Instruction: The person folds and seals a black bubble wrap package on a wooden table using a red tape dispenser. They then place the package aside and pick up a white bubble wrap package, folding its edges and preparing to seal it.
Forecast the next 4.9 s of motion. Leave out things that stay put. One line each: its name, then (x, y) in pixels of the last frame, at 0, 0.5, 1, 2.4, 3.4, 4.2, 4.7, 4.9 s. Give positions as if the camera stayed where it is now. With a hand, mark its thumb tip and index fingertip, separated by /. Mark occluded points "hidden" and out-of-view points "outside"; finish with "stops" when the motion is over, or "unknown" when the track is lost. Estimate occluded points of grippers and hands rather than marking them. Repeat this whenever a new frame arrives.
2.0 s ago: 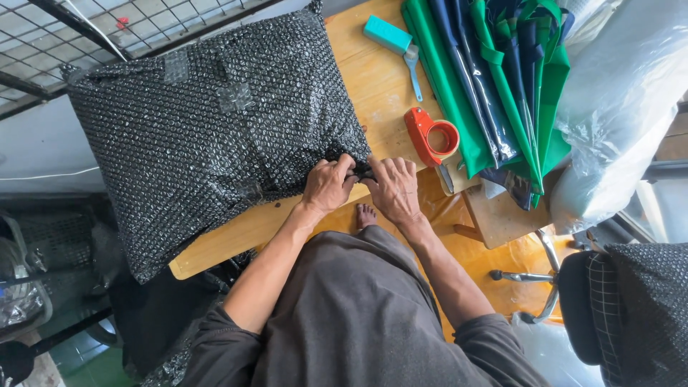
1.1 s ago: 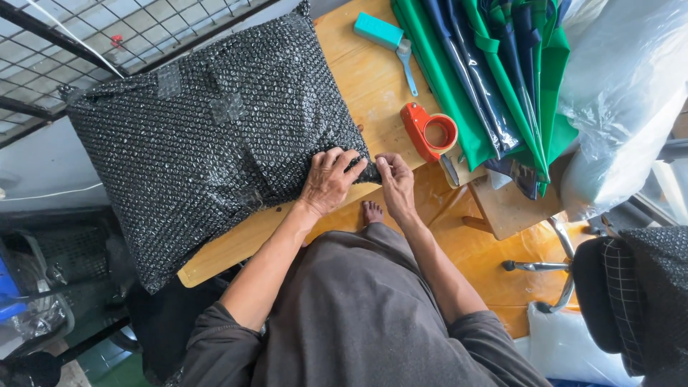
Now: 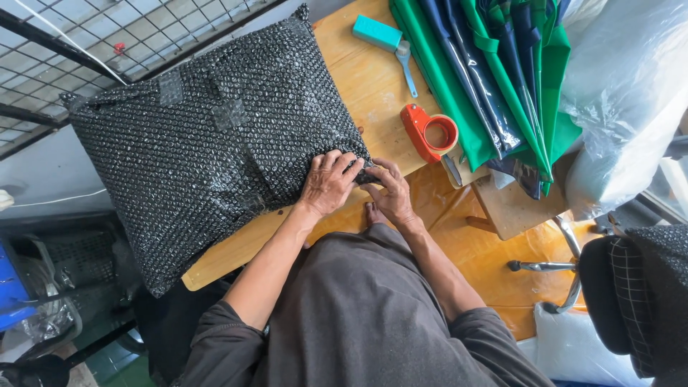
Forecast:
black bubble wrap package: (217, 147) (219, 146) (219, 147) (223, 145) (244, 135) (248, 140) (242, 139) (241, 140)
left hand: (353, 184)/(362, 162) (355, 181)/(360, 162) (353, 175)/(360, 169) (131, 231)/(123, 224) (191, 271)/(177, 271) (201, 266)/(188, 272) (200, 272)/(183, 277) (186, 262)/(177, 269)
right hand: (363, 184)/(366, 170) (362, 179)/(364, 167) (366, 179)/(371, 171) (338, 150)/(348, 126) (246, 258)/(236, 247) (183, 268)/(170, 264) (174, 254)/(171, 251) (188, 259)/(177, 250)

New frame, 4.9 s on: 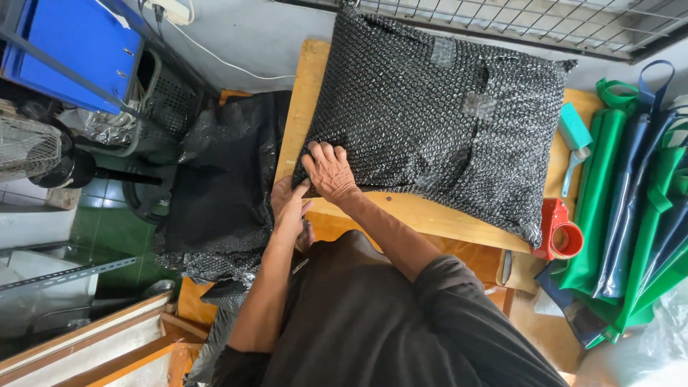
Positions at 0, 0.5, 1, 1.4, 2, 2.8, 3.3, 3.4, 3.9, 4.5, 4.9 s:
red tape dispenser: (557, 232) (557, 232) (557, 232) (557, 232) (558, 224) (483, 248) (403, 238) (401, 241) (396, 240) (392, 246) (395, 248)
left hand: (311, 177)/(289, 176) (304, 177)/(293, 179) (304, 178)/(294, 179) (304, 179)/(292, 177) (306, 187)/(288, 176) (292, 179)/(285, 177) (358, 198)/(385, 183) (357, 199)/(381, 188) (375, 207)/(377, 196) (364, 203)/(359, 188) (363, 202)/(357, 184)
right hand: (308, 176)/(311, 163) (319, 166)/(315, 155) (349, 179)/(344, 153) (394, 202)/(398, 195) (546, 238)/(561, 233) (486, 255)/(486, 250) (405, 258)/(409, 247) (403, 257)/(406, 246) (398, 256)/(404, 247) (393, 266)/(407, 256) (393, 271)/(406, 263)

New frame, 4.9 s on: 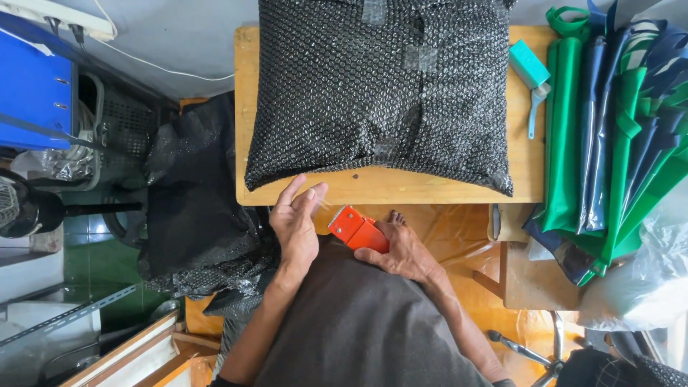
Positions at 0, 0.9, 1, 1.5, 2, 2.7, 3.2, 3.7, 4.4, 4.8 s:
red tape dispenser: (358, 231) (461, 210) (528, 201) (533, 172) (528, 183) stops
left hand: (313, 192)/(305, 175) (373, 210)/(368, 166) (337, 202)/(351, 155) (290, 195)/(344, 163) (283, 206)/(324, 167) (266, 196)/(243, 185) (260, 179)/(258, 180) (252, 173)/(242, 167) (256, 177)/(245, 164) (254, 170)/(248, 159)
right hand: (356, 255)/(371, 243) (454, 217)/(463, 222) (513, 205)/(526, 216) (525, 180)/(532, 185) (350, 201)/(350, 205) (354, 187)/(354, 190) (289, 211)/(296, 209) (262, 184)/(274, 188) (255, 169)/(264, 176) (261, 171)/(264, 144)

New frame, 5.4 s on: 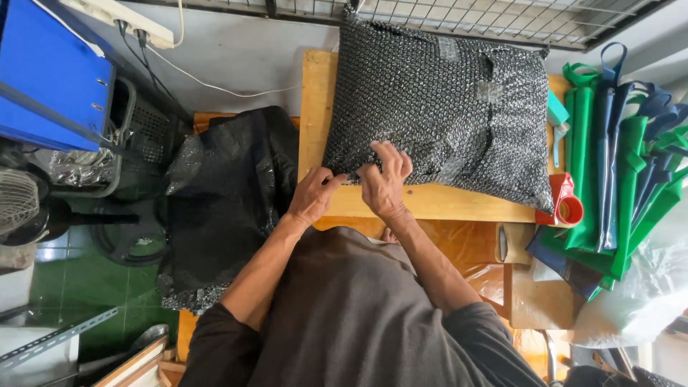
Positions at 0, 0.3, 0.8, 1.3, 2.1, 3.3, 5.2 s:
black bubble wrap package: (441, 114) (446, 116) (449, 116) (452, 118) (456, 115) (482, 132) outside
left hand: (330, 184)/(341, 181) (335, 179)/(342, 176) (336, 182)/(341, 181) (342, 180)/(342, 179) (397, 154)/(386, 118) (344, 76)/(334, 121) unknown
right hand: (359, 166)/(366, 172) (351, 181)/(347, 177) (355, 179)/(354, 178) (349, 181)/(358, 177) (498, 89)/(510, 70) (584, 138)/(584, 161) outside/(647, 382)

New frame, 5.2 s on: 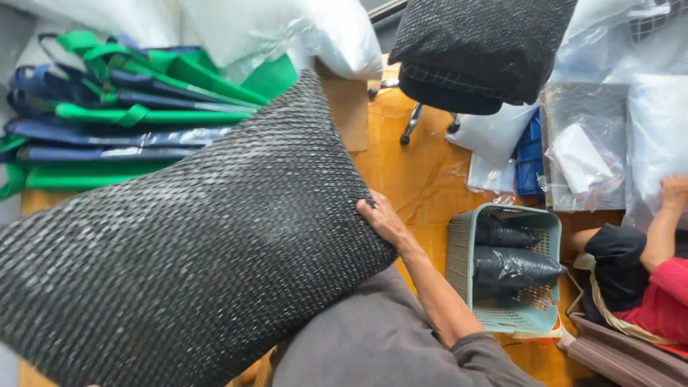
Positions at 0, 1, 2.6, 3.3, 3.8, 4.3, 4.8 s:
black bubble wrap package: (199, 263) outside outside stops
white pillow in clear plastic: (253, 27) (253, 27) (253, 27) outside outside outside outside
right hand: (356, 199)/(355, 202) (528, 8)/outside (284, 56)/(288, 56) (201, 48)/(225, 21) outside outside outside

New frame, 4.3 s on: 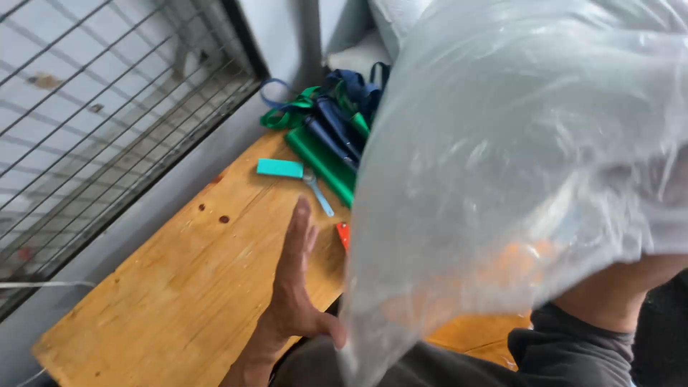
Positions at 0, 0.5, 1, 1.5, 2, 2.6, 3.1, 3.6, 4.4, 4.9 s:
white pillow in clear plastic: (516, 161) outside outside (147, 368) (158, 354) (137, 363) (118, 384) (120, 380) (136, 374) (136, 364)
left hand: (335, 341)/(292, 216) outside outside outside outside outside outside outside outside outside
right hand: (609, 32)/(673, 34) outside (116, 308)/(129, 267) (234, 266)/(242, 252) (268, 246)/(279, 248) (228, 257)/(242, 236) (174, 303)/(203, 254) (188, 291)/(206, 248) (156, 341)/(166, 280) (144, 307)/(136, 252)

